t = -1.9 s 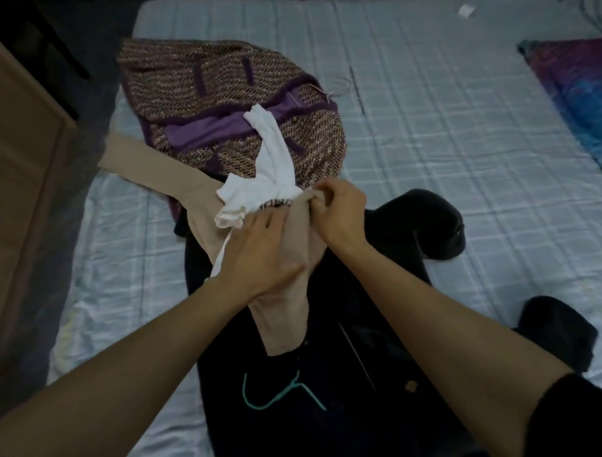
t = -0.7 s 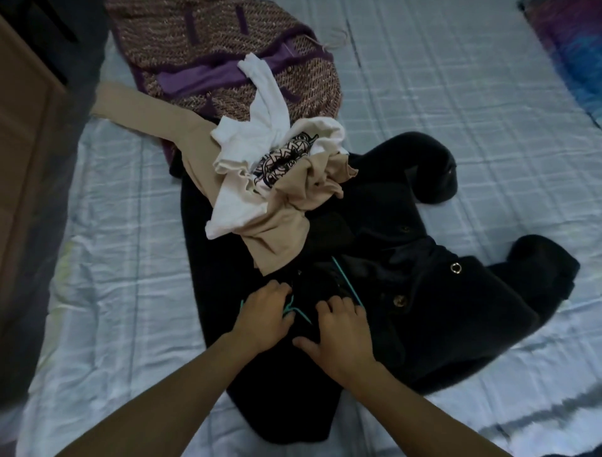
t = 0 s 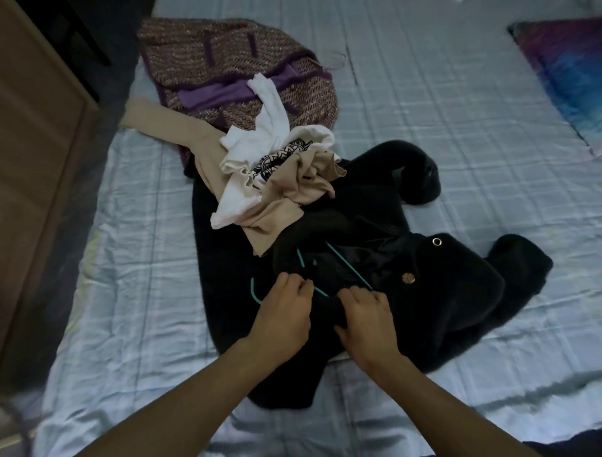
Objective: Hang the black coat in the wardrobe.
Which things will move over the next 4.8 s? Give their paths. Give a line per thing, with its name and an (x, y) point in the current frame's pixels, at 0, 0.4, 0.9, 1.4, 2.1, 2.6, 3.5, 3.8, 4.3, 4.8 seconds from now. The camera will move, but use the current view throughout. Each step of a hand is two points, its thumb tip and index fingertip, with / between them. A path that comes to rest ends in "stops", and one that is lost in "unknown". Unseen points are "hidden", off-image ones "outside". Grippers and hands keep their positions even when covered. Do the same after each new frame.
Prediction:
black coat on teal hanger: (334, 273) (428, 294) outside hidden hidden hidden hidden hidden hidden hidden
left hand: (304, 315)/(309, 281) (398, 322)/(402, 319) (506, 95)/outside unknown
right hand: (338, 333)/(338, 312) (464, 300)/(475, 282) outside unknown

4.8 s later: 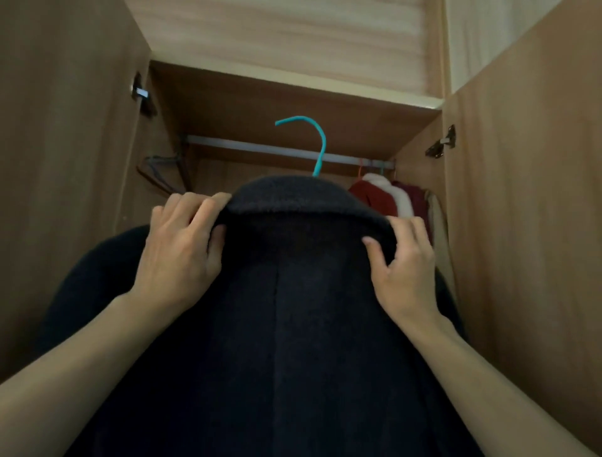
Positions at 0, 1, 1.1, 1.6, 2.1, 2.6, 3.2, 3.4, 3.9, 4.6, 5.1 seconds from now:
black coat on teal hanger: (282, 339) (290, 238) (288, 233) (312, 220) (345, 245) (340, 298) stops
left hand: (219, 228)/(223, 196) (261, 183)/(264, 173) (262, 181)/(265, 171) (288, 186)/(290, 178) (341, 212)/(332, 201) (337, 256)/(328, 238) (359, 273)/(353, 258) (344, 307)/(340, 289) (332, 374)/(339, 351) (325, 370)/(331, 356) (310, 415)/(318, 397)
right hand: (369, 236)/(381, 219) (333, 195)/(332, 184) (330, 191)/(329, 181) (337, 182)/(333, 175) (354, 206)/(357, 188) (354, 272)/(370, 252) (360, 273)/(374, 253) (347, 300)/(362, 284) (360, 374)/(368, 348) (329, 375)/(337, 350) (327, 442)/(338, 398)

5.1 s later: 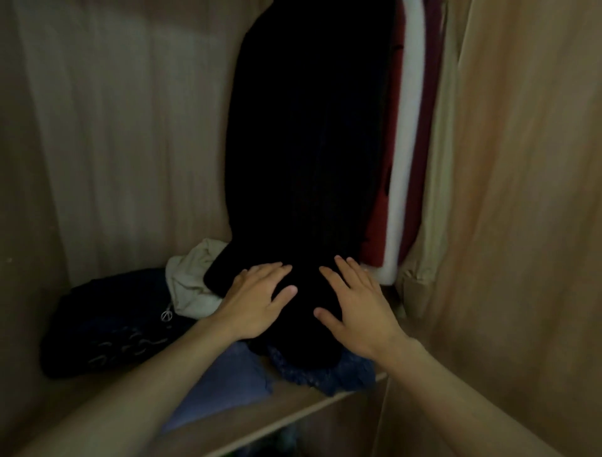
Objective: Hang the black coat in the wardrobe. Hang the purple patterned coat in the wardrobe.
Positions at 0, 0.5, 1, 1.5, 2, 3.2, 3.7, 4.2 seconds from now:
left hand: (294, 285)/(291, 264) (366, 341)/(357, 308) outside unknown
right hand: (315, 307)/(322, 263) (422, 368)/(446, 314) outside unknown

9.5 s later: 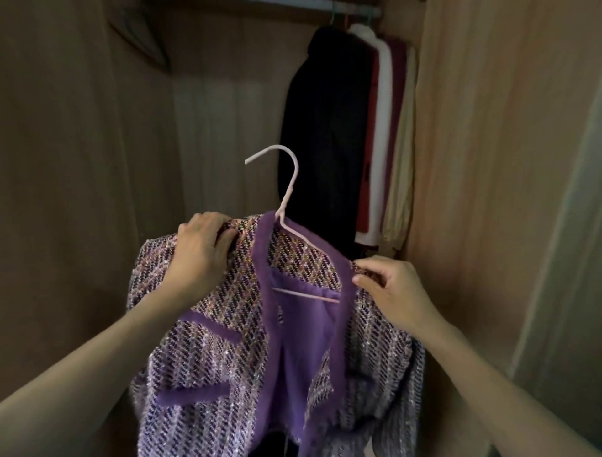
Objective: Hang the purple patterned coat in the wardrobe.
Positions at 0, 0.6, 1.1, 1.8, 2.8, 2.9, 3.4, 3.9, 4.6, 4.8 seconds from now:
purple patterned coat on pink hanger: (277, 353) (271, 299) (261, 258) (277, 173) (300, 100) (307, 97) (316, 98) (323, 143) stops
left hand: (230, 225)/(229, 228) (224, 214)/(228, 216) (223, 185)/(224, 171) (246, 109)/(246, 102) (284, 41)/(285, 38) (293, 37)/(293, 36) (303, 42)/(303, 42) (300, 96)/(294, 79) (345, 108)/(339, 91) (336, 119)/(332, 105)
right hand: (354, 276)/(347, 264) (276, 211)/(277, 213) (264, 175)/(267, 169) (293, 114)/(290, 105) (314, 41)/(316, 40) (319, 37)/(323, 38) (321, 35)/(325, 36) (315, 84)/(321, 60) (344, 103)/(350, 72) (337, 111)/(343, 80)

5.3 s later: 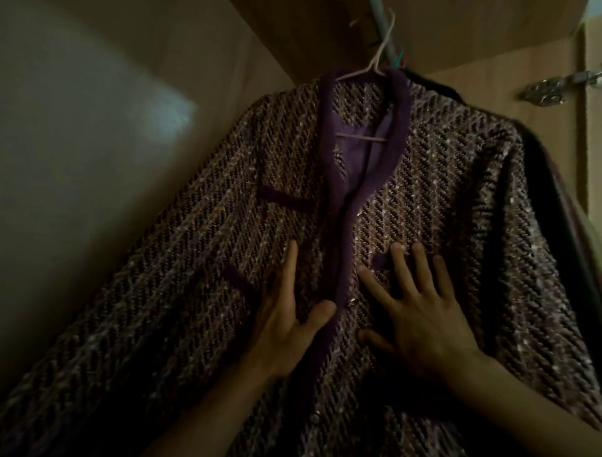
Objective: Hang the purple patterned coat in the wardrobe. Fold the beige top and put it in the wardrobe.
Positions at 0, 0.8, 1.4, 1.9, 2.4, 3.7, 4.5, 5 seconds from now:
left hand: (335, 301)/(293, 241) (330, 318)/(306, 264) (336, 352)/(303, 287) outside unknown
right hand: (359, 330)/(368, 272) (353, 348)/(360, 290) (384, 374)/(390, 286) outside/(549, 407) unknown

